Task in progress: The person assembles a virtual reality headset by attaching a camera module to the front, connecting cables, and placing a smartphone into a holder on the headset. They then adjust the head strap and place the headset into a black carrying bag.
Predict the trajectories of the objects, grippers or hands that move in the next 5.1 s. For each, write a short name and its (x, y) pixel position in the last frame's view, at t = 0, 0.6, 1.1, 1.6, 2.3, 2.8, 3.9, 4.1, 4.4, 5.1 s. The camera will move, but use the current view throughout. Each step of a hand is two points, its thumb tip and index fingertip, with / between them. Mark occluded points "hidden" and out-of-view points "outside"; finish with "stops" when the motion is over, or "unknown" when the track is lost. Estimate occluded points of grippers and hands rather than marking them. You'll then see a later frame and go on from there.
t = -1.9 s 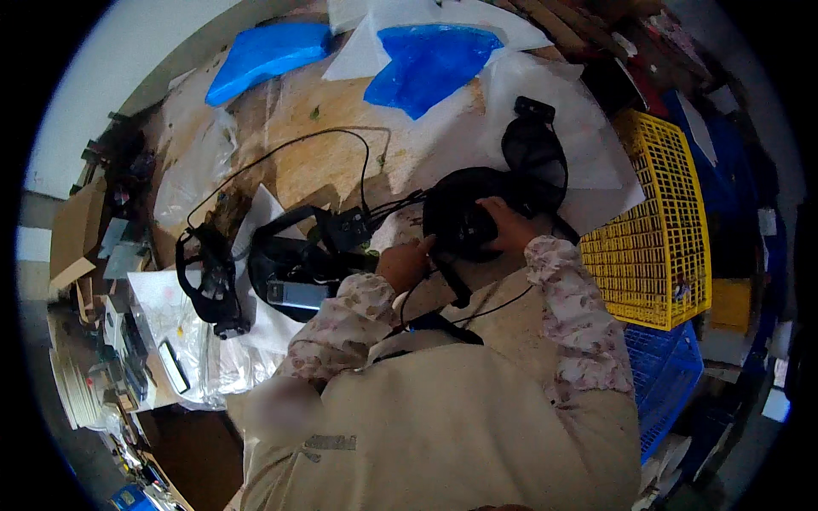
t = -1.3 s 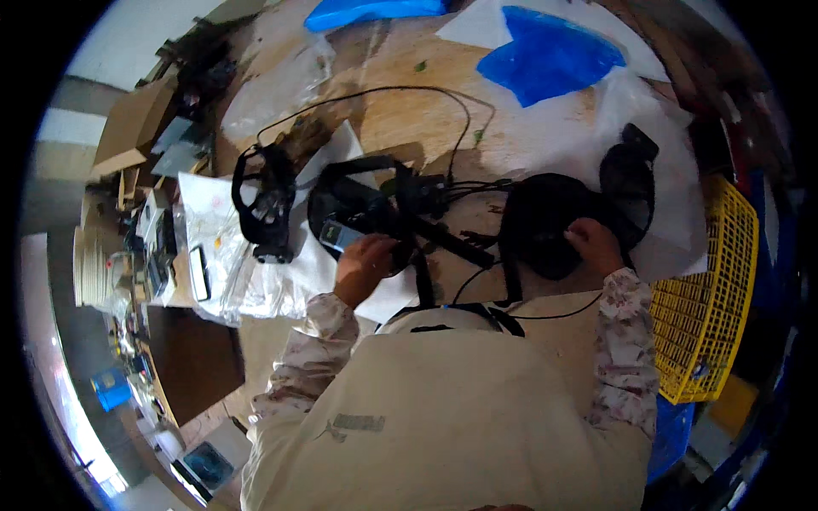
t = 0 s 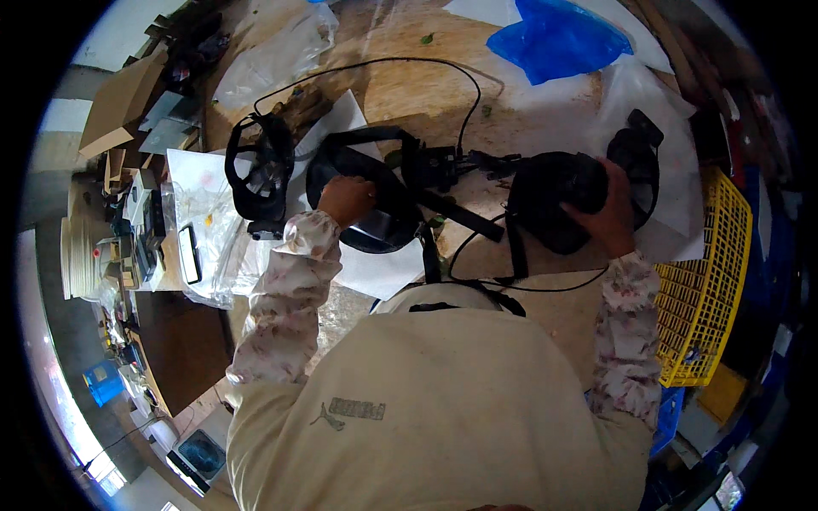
black electronics box with cables: (582, 185) (569, 207) (571, 214) (553, 210) (474, 196) (465, 174) (447, 175) (449, 179) (451, 176) (443, 175)
left hand: (377, 199)/(373, 194) (392, 201)/(399, 189) (371, 175)/(377, 163) (400, 192)/(404, 188) (407, 180)/(410, 176) (408, 192)/(408, 187) (402, 188)/(401, 181) (410, 192)/(408, 186) (408, 192)/(411, 184) (402, 191)/(393, 172)
right hand: (570, 205)/(599, 161) (557, 227)/(585, 182) (557, 235)/(587, 190) (542, 231)/(572, 184) (470, 224)/(483, 167) (501, 165)/(453, 155) (467, 157)/(447, 160) (470, 160)/(446, 167) (473, 155)/(445, 166) (463, 148)/(441, 162)

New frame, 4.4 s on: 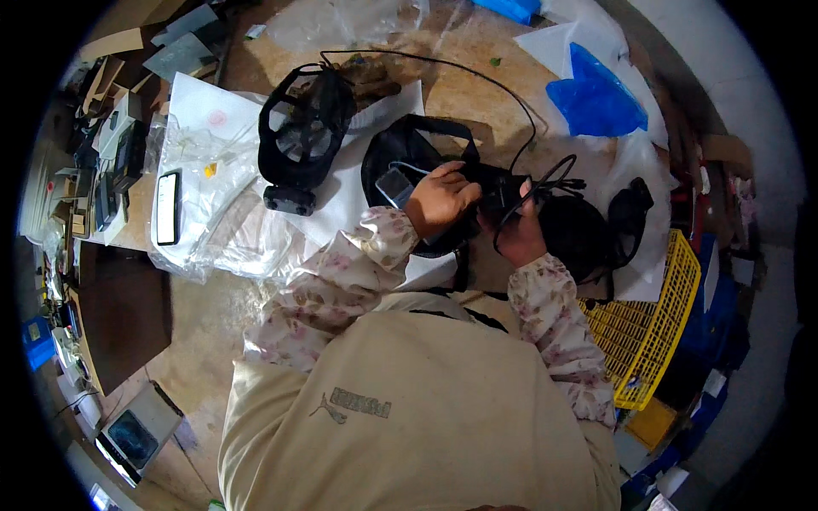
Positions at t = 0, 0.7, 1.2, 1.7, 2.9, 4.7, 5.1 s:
black electronics box with cables: (502, 197) (498, 194) (493, 197) (495, 192) (565, 230) (621, 254) (625, 284)
gray rectangular power bank: (405, 198) (405, 198) (405, 198) (405, 198) (487, 184) (587, 224) (554, 252)
left hand: (467, 202)/(474, 195) (461, 198)/(462, 179) (464, 203)/(465, 186) (470, 203)/(468, 193) (482, 201)/(482, 175) (592, 229)/(586, 210) (577, 258)/(571, 236)
right hand: (529, 184)/(497, 186) (526, 177)/(496, 181) (518, 181)/(492, 184) (510, 178)/(492, 189) (544, 239)/(574, 220) (611, 261)/(620, 235) (611, 290)/(636, 272)

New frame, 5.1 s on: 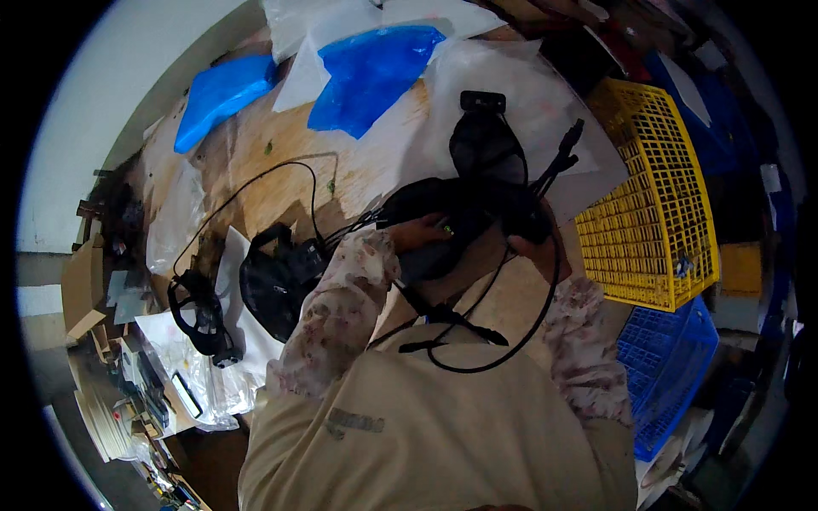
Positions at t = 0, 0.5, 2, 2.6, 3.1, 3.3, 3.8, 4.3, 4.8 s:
black electronics box with cables: (525, 220) (524, 222) (414, 228) hidden hidden hidden hidden hidden hidden
gray rectangular power bank: (437, 247) (449, 242) (422, 254) (422, 244) (430, 233) (435, 233) (444, 235) (433, 227) (444, 238)
left hand: (454, 237)/(449, 214) (458, 225)/(446, 198) (392, 220)/(395, 211) (366, 254)/(369, 234) (420, 261)/(411, 231) (423, 263)/(422, 224) (413, 250)/(418, 223) (410, 229)/(407, 190) (445, 262)/(430, 229)
right hand: (507, 243)/(533, 192) (507, 247)/(533, 194) (422, 250)/(413, 206) (430, 225)/(429, 197) (429, 246)/(437, 249) (431, 257)/(441, 258) (450, 261)/(462, 268) (446, 254)/(450, 242) (461, 262)/(462, 250)

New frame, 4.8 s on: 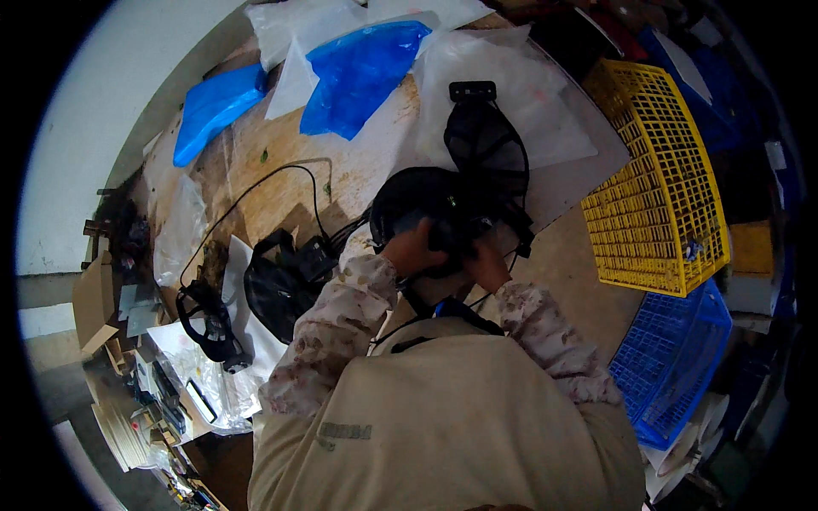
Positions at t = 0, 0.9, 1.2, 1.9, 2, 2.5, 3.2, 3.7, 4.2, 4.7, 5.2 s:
black zippered waist bag: (422, 211) (429, 211) (426, 208) (417, 217) (420, 216) (417, 219) (422, 219) (418, 218) (422, 222) (452, 232) (437, 232)
left hand: (444, 259)/(427, 226) (422, 243)/(431, 221) (456, 248)/(463, 231) (502, 247)/(487, 226) (500, 246)/(483, 227) (482, 255)/(479, 250) (507, 250)/(497, 233) (498, 237)/(495, 228) (490, 236)/(481, 225) (427, 253)/(422, 242) (424, 231)/(421, 224)
right hand: (461, 257)/(462, 245) (490, 231)/(495, 212) (488, 226)/(492, 213) (493, 241)/(494, 221) (488, 244)/(490, 224) (487, 240)/(493, 228) (500, 235)/(497, 223) (502, 229)/(499, 216) (494, 237)/(496, 228) (522, 242)/(526, 230) (453, 255)/(460, 237)

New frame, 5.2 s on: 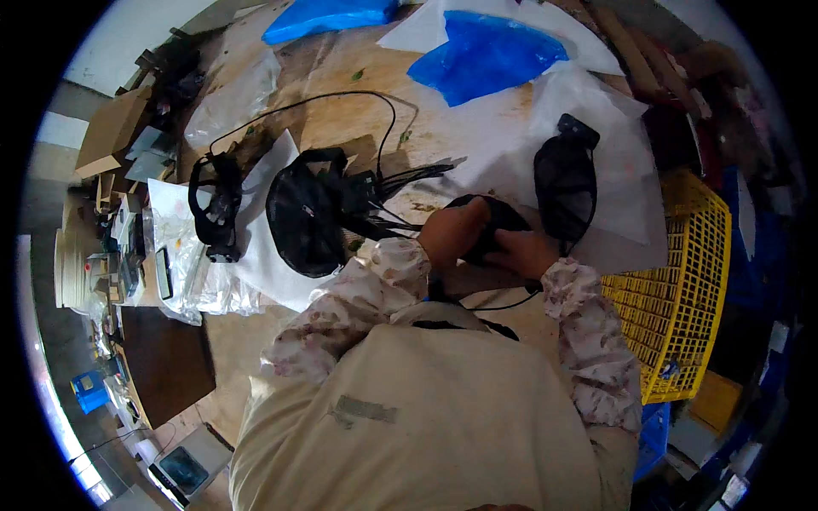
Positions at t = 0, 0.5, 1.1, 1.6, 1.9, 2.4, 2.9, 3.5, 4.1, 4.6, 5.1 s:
black zippered waist bag: (488, 230) (472, 229) (477, 217) (477, 233) (480, 231) (477, 243) (474, 261) (477, 272) (468, 273) (470, 258) (470, 260)
left hand: (481, 223)/(480, 216) (445, 204)/(442, 191) (444, 217)/(443, 212) (440, 257)/(435, 245) (437, 261)/(438, 247) (437, 263)/(438, 244) (424, 271)/(428, 252) (432, 277)/(441, 253) (425, 272)/(433, 254) (423, 263)/(429, 246) (414, 257)/(421, 240)
right hand: (490, 258)/(503, 245) (495, 236)/(511, 234) (493, 238)/(503, 227) (488, 271)/(493, 259) (485, 269)/(497, 255) (504, 236)/(507, 217) (485, 258)/(497, 234) (482, 267)/(488, 245) (469, 268)/(477, 241) (479, 257)/(483, 228) (497, 259)/(497, 250)

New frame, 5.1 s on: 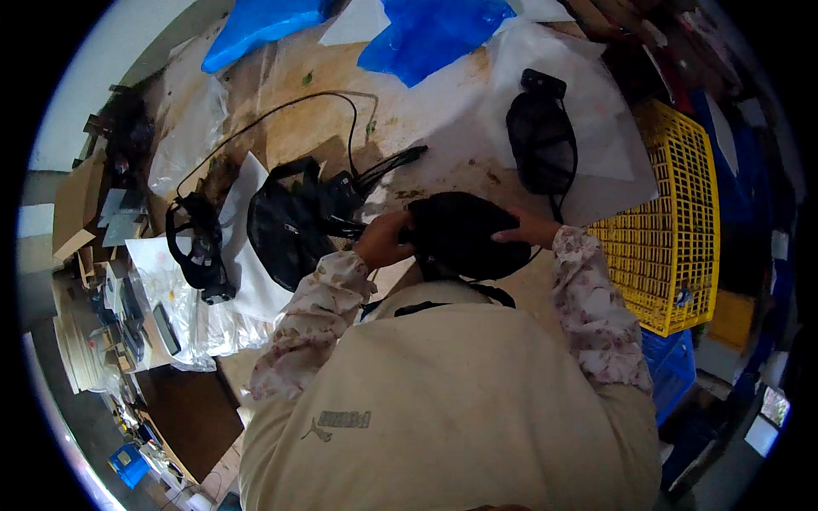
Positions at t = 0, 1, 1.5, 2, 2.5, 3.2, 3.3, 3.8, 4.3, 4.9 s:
black zippered waist bag: (467, 235) (467, 256) (445, 237) (452, 236) (449, 250) (438, 252) (444, 251) (448, 236) (446, 215) (432, 211)
left hand: (410, 246)/(413, 227) (414, 277)/(426, 230) (407, 264)/(417, 215) (414, 258)/(415, 193) (398, 266)/(402, 208) (398, 267)/(406, 213) (399, 266)/(406, 213) (417, 234)/(414, 206) (403, 255)/(405, 231) (382, 229)/(386, 220)
right hand: (493, 228)/(491, 219) (483, 245)/(474, 248) (461, 238)/(465, 201) (466, 197)/(465, 196) (490, 195)/(489, 197) (476, 280)/(488, 238) (481, 281)/(499, 242) (470, 257)/(487, 235) (457, 234)/(457, 225) (450, 226)/(450, 214)

